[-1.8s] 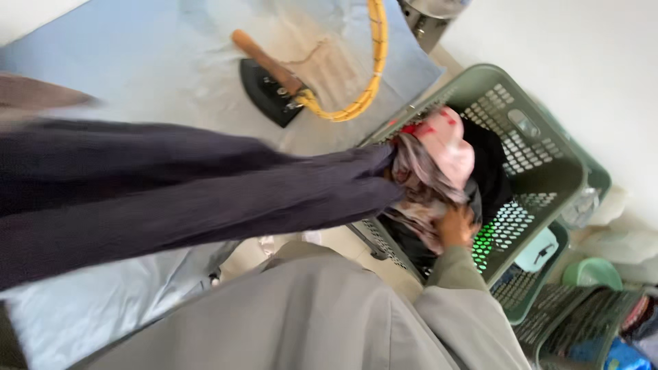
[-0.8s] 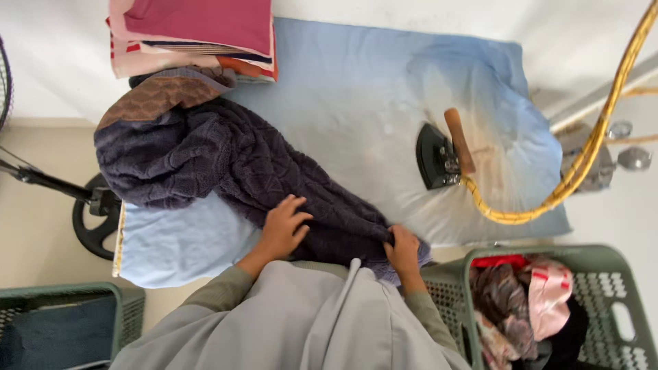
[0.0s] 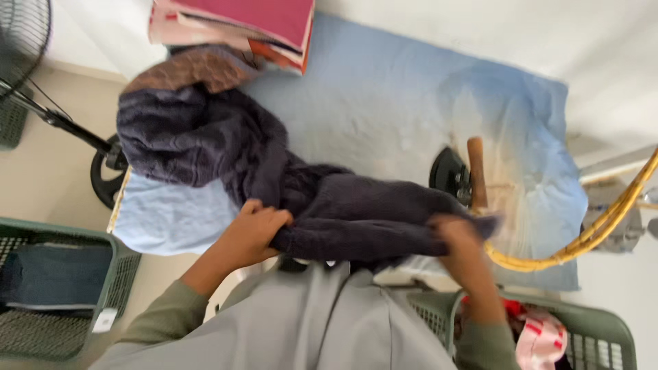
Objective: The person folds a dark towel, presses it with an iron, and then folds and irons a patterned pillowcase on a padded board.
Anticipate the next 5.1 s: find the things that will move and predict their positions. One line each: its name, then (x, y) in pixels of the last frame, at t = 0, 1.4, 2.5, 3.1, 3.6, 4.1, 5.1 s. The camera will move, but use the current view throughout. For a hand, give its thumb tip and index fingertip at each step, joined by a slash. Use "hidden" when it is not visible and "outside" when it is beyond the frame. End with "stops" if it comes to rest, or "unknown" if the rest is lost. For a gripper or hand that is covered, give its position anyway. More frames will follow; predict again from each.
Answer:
dark purple towel with brown patterned border: (262, 170) (307, 182) (290, 166) (315, 185) (346, 212) (302, 176) (263, 163)
left hand: (282, 254)/(287, 228) (235, 231)/(248, 225) (259, 217)/(263, 212) (307, 226)/(300, 217) (210, 178)/(210, 165) (197, 159)/(200, 156) (236, 205)/(245, 206)
right hand: (437, 250)/(437, 242) (476, 290)/(487, 287) (465, 240)/(472, 235) (568, 267)/(568, 266) unknown

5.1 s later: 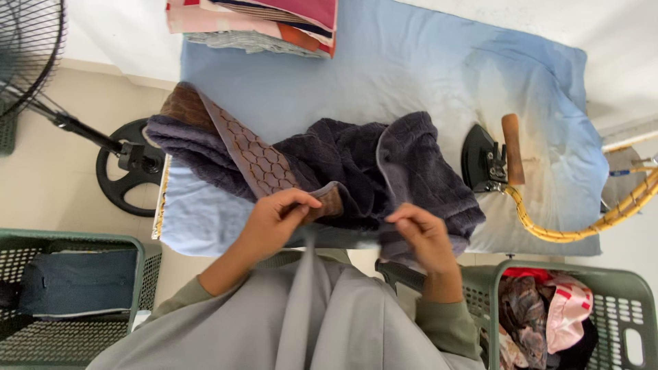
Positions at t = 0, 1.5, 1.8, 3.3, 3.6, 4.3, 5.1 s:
dark purple towel with brown patterned border: (329, 164) (254, 154) (354, 52) (316, 169) (305, 171) (372, 169) (400, 158)
left hand: (307, 210)/(317, 210) outside outside (346, 222)/(354, 216) (209, 226)/(203, 198) (239, 178)/(239, 162) (369, 171)/(379, 150)
right hand: (399, 222)/(390, 223) (463, 50)/(464, 42) outside (357, 231)/(342, 206) (521, 179)/(516, 200) (624, 177)/(608, 215) (512, 225)/(509, 221)

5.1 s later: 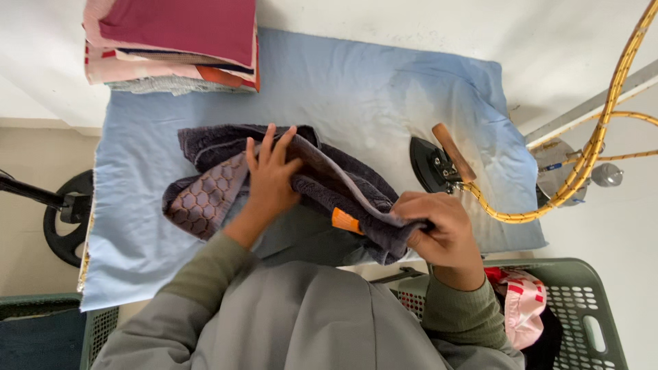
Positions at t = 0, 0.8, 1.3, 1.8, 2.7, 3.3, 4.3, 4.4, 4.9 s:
dark purple towel with brown patterned border: (308, 180) (386, 202) (335, 148) (303, 95) (306, 175) (296, 209) (270, 181) (270, 176) (281, 173)
left hand: (297, 196)/(299, 175) (145, 159)/(148, 149) (113, 61)/(107, 48) unknown
right hand: (397, 230)/(394, 226) (628, 212)/(631, 200) (560, 114)/(556, 113) (594, 198)/(596, 199) (416, 240)/(427, 238) (423, 290)/(433, 279) (385, 164)/(386, 161) (382, 143)/(384, 147) (400, 117)/(407, 114)

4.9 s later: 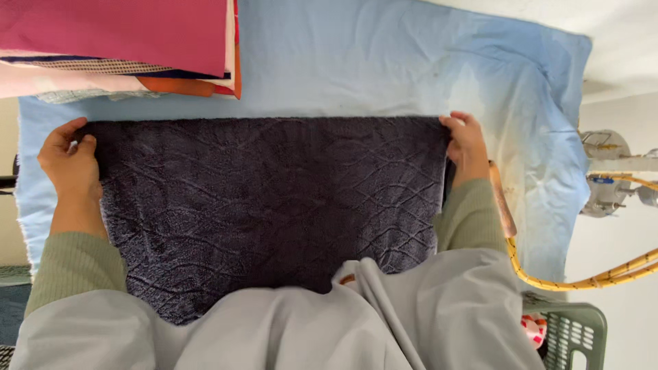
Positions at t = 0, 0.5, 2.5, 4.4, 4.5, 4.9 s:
dark purple towel with brown patterned border: (272, 206) (269, 216) (260, 241) (248, 205) (247, 239) (274, 231)
left hand: (91, 141)/(85, 123) (106, 188)/(82, 171) outside unknown
right hand: (440, 122)/(451, 117) (423, 128)/(439, 126) (582, 289)/(573, 274) (580, 293)/(581, 287) (519, 286)/(513, 278) (430, 290)/(430, 282)

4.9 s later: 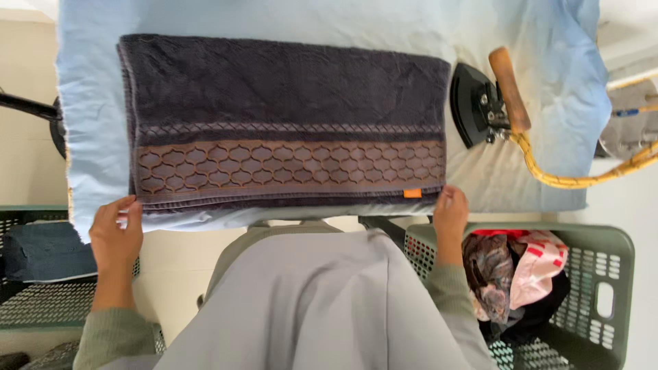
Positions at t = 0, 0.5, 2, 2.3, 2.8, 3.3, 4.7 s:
dark purple towel with brown patterned border: (288, 123) (292, 130) (287, 144) (284, 140) (291, 142) (259, 41) (288, 147)
left hand: (137, 214)/(136, 205) (146, 200)/(136, 202) (135, 221)/(118, 204) (139, 181)/(116, 155) (162, 82)/(164, 64) outside (167, 208)/(161, 208)
right hand: (444, 202)/(445, 195) (442, 186)/(450, 193) (446, 204)/(457, 206) (440, 169)/(454, 163) (418, 104)/(418, 83) (543, 71)/(558, 65) (503, 101)/(513, 86)

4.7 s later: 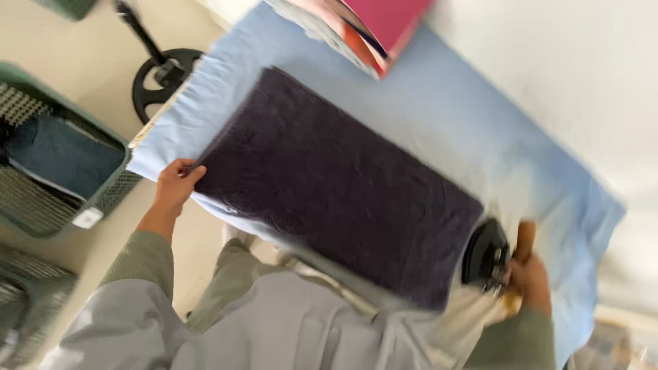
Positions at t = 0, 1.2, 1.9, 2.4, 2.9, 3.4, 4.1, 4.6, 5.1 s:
dark purple towel with brown patterned border: (334, 190) (313, 173) (331, 173) stops
black steam iron with wooden handle: (496, 257) (289, 96) (485, 229) (410, 204) (211, 155) (292, 195) (448, 287) (303, 213) (215, 112)
left hand: (205, 171)/(198, 169) (205, 170)/(201, 166) (192, 165)/(189, 160) (193, 165)/(189, 160) (131, 180)/(129, 175) (142, 222)/(145, 220) (204, 224)/(205, 218) (160, 234)/(161, 231) (123, 237)/(127, 232)
right hand: (509, 266)/(521, 260) (308, 102)/(325, 85) (495, 237)/(509, 240) (412, 211)/(427, 200) (231, 165)/(238, 152) (305, 209)/(315, 202) (457, 299)/(472, 299) (316, 229)/(326, 210) (246, 123)/(253, 112)

